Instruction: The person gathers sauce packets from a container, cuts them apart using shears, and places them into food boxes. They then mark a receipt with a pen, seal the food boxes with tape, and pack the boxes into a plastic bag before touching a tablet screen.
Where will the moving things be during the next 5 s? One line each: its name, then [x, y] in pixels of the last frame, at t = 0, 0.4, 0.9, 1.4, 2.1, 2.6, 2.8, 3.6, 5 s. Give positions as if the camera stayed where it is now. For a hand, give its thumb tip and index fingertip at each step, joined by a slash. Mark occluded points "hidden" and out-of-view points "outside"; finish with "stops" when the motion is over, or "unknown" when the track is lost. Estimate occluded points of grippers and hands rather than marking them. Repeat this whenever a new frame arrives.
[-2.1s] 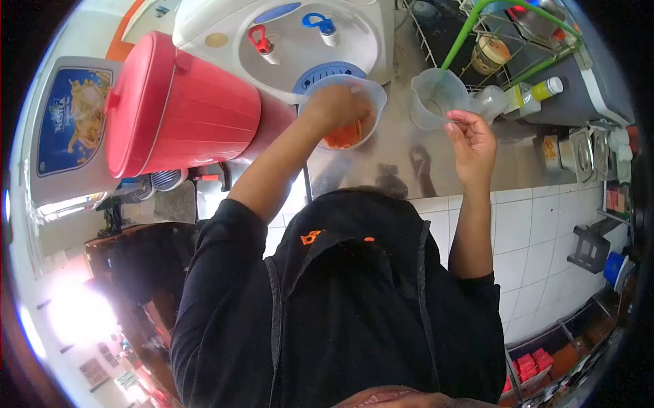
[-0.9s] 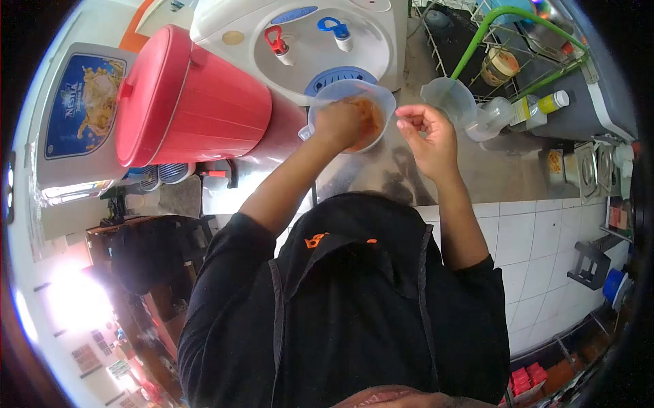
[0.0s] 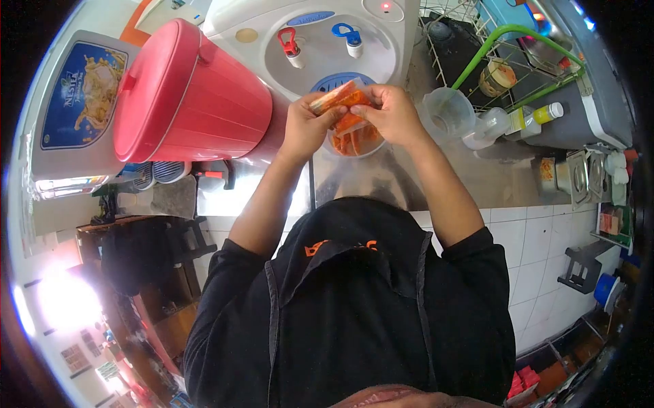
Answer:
bunch of orange sauce packets: [341, 99] [345, 100] [325, 95] [302, 102] [296, 115] [337, 112] [340, 116] [292, 113] [234, 180]
left hand: [344, 108]/[342, 102] [348, 109]/[341, 98] [321, 98]/[322, 99] [300, 106]/[295, 107] [287, 113]/[280, 108] [311, 102]/[337, 102] [329, 110]/[342, 108] [280, 105]/[287, 97] [226, 178]/[238, 168]
right hand: [353, 111]/[351, 104] [354, 116]/[354, 110] [370, 92]/[366, 90] [366, 122]/[361, 115] [380, 93]/[372, 98] [368, 85]/[365, 89] [366, 99]/[352, 102] [346, 106]/[333, 97] [361, 79]/[362, 80]

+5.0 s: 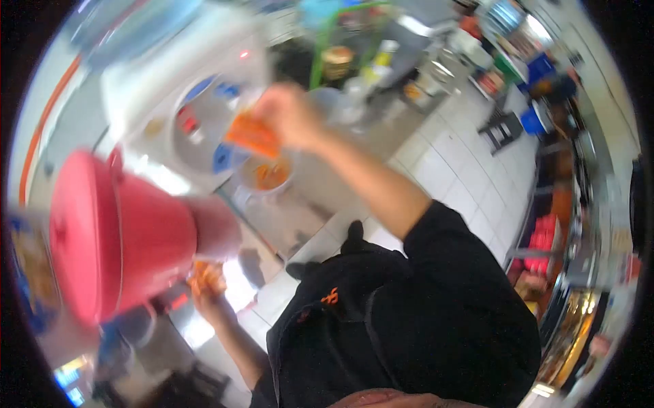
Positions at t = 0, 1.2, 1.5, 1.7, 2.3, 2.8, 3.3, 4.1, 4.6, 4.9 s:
black-handled scissors: hidden [462, 62] [462, 62] [462, 62] [465, 64] [486, 69] [489, 57] [512, 38] [518, 49] [518, 48]
bunch of orange sauce packets: [206, 277] [379, 110] [414, 82] [445, 71] [443, 54] stops
pair of orange sauce packets: [253, 136] [474, 103] [470, 67] [457, 65] [460, 64] [457, 62] [482, 55] [510, 45] stops
left hand: [199, 281]/[202, 266] [388, 103]/[385, 103] [429, 74]/[420, 73] [458, 67]/[450, 63] [452, 51]/[446, 48] [460, 62]/[454, 61] [480, 49]/[480, 50] [514, 49]/[510, 39] stops
right hand: [261, 114]/[261, 114] [479, 95]/[477, 96] [473, 66]/[472, 67] [465, 63]/[464, 61] [471, 63]/[469, 62] [492, 73]/[486, 70] [492, 57]/[488, 52] [518, 42]/[507, 35] [524, 53]/[512, 41] [528, 55]/[514, 39]

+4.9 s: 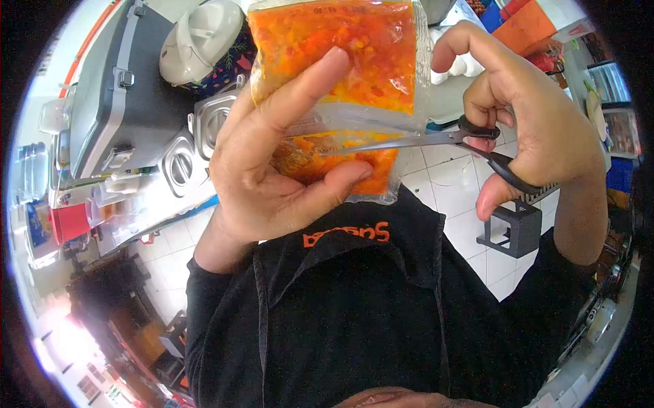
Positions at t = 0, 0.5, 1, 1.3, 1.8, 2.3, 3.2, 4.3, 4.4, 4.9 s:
black-handled scissors: [453, 139] [425, 131] [394, 155] [384, 145] [416, 147] [425, 156] [401, 74] [437, 129] [438, 121] [422, 133]
bunch of orange sauce packets: [309, 76] [309, 76] [309, 76] [309, 76] [309, 76] [319, 71] [354, 126] [344, 84] [337, 82] [353, 100]
pair of orange sauce packets: [339, 100] [332, 111] [352, 144] [352, 138] [326, 112] [322, 107] stops
left hand: [364, 173]/[317, 52] [353, 197]/[304, 58] [347, 207]/[328, 85] [350, 187]/[339, 90] [335, 132]/[325, 100] [323, 81]/[321, 71] [318, 43]/[321, 35] [360, 149]/[312, 36] [352, 148]/[299, 36] [357, 184]/[302, 53]
right hand: [474, 229]/[444, 69] [442, 204]/[404, 66] [411, 215]/[346, 113] [392, 188]/[353, 113] [409, 166]/[415, 129] [418, 170]/[428, 150] [373, 95]/[375, 73] [460, 209]/[439, 62] [458, 200]/[440, 65] [436, 195]/[382, 57]

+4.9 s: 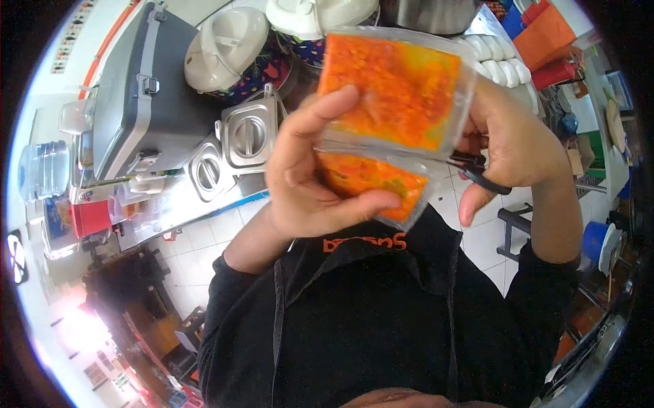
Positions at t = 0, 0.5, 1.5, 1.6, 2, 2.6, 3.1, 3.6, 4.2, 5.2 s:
black-handled scissors: [452, 163] [454, 178] [460, 174] [457, 175] [455, 178] [447, 174] [464, 144] [466, 117] [543, 134] [462, 186]
bunch of orange sauce packets: [386, 128] [414, 156] [362, 108] [362, 108] [362, 108] [362, 108] [409, 136] [416, 174] [418, 146] [384, 145]
left hand: [389, 215]/[341, 87] [406, 219]/[394, 107] [344, 101]/[330, 86] [333, 97]/[320, 84] [330, 94]/[323, 86] [334, 92]/[328, 84] [428, 142]/[429, 107] [378, 141]/[408, 101] [397, 228]/[418, 111] [381, 260]/[351, 105]
right hand: [461, 230]/[416, 84] [438, 214]/[400, 108] [461, 192]/[464, 166] [455, 195]/[461, 170] [452, 196]/[459, 173] [447, 192]/[451, 169] [450, 175]/[456, 123] [483, 199]/[451, 125] [565, 212]/[517, 78] [474, 276]/[455, 130]

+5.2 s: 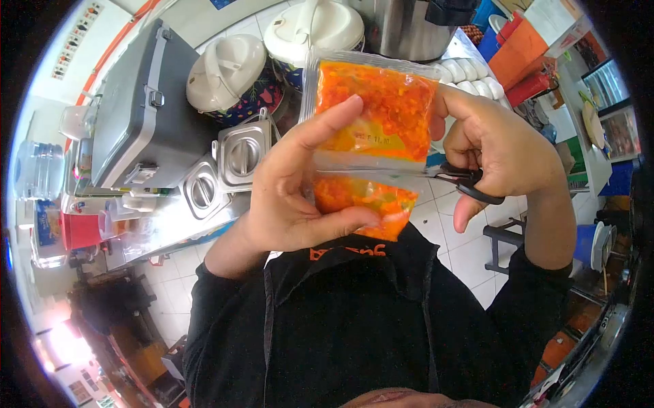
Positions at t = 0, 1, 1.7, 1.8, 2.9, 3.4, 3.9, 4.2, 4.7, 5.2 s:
black-handled scissors: [437, 174] [427, 173] [399, 178] [405, 180] [409, 128] [409, 128] hidden hidden hidden hidden
bunch of orange sauce packets: [370, 148] [398, 161] [395, 169] [340, 142] [343, 149] [322, 188] [232, 348] [220, 389] outside outside
pair of orange sauce packets: [338, 144] [338, 144] [338, 144] [339, 141] [348, 113] [346, 124] [332, 180] [202, 309] [137, 380] outside
left hand: [375, 229]/[348, 101] [398, 216]/[397, 108] [401, 205]/[397, 129] [357, 167]/[338, 109] [341, 170]/[342, 125] [319, 194]/[313, 178] [228, 350]/[224, 349] [215, 392]/[212, 395] outside outside
right hand: [458, 239]/[426, 126] [454, 220]/[392, 127] [407, 214]/[379, 140] [413, 201]/[399, 167] [366, 139]/[359, 121] [353, 138]/[358, 119] [335, 164]/[332, 155] [234, 264]/[235, 260] [130, 381]/[131, 382] outside

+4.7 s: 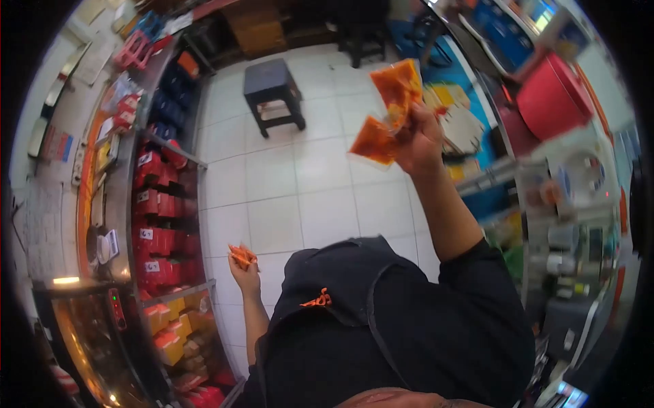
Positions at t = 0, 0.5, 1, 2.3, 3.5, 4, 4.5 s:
bunch of orange sauce packets: [242, 256] [170, 174] [160, 113] [128, 133] [147, 66] [122, 50] [132, 30]
pair of orange sauce packets: [388, 114] [170, 26] [177, 36] [127, 86] [131, 73] hidden hidden
left hand: [254, 260]/[241, 249] [168, 160]/[159, 153] [148, 97]/[145, 94] [119, 119]/[116, 122] [145, 53]/[143, 55] [119, 39]/[120, 42] [129, 22]/[130, 23]
right hand: [419, 107]/[408, 101] outside/[150, 0] [170, 25]/[168, 26] [125, 82]/[125, 85] [192, 40]/[193, 40] [212, 36]/[215, 35] [204, 33]/[207, 34]

